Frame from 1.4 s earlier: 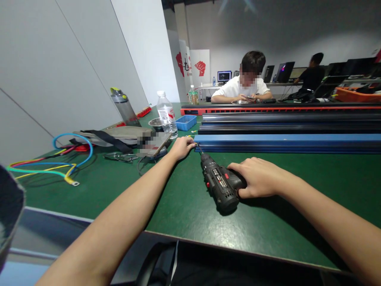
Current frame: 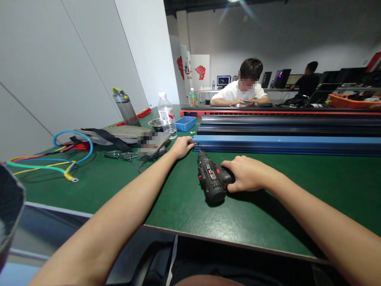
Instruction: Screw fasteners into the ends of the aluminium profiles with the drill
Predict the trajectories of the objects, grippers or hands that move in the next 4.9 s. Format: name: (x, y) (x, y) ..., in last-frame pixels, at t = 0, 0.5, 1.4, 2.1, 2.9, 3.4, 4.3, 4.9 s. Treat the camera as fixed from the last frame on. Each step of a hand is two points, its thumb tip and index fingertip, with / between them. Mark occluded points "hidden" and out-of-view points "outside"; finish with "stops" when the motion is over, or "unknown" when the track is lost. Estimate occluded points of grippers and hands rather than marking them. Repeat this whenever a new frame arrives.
black cordless drill: (219, 177) (211, 179) (210, 182) (208, 188) stops
right hand: (229, 188)/(225, 175) (219, 190)/(209, 167) (190, 209)/(193, 169) (186, 221)/(193, 175) stops

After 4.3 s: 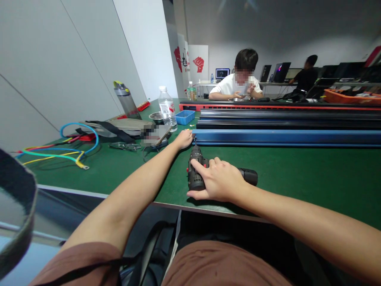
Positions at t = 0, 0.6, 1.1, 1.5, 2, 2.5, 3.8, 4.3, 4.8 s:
right hand: (187, 197)/(194, 162) (187, 198)/(193, 162) (187, 198)/(193, 163) (188, 198)/(193, 162) (188, 197)/(193, 162) (188, 197)/(193, 162) (187, 198)/(194, 164) (187, 200)/(192, 164) (185, 207)/(191, 166)

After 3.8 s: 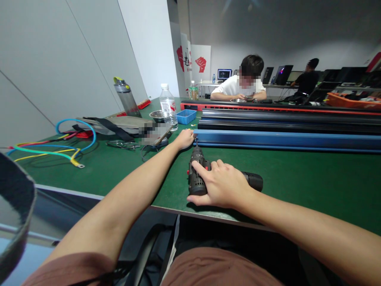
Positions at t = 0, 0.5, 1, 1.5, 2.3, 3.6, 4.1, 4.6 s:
right hand: (187, 203)/(195, 166) (187, 204)/(194, 165) (185, 212)/(192, 168) stops

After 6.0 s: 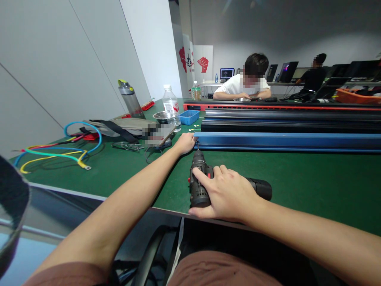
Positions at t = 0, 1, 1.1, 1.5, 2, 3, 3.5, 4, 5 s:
right hand: (189, 216)/(195, 170) (218, 203)/(223, 187) stops

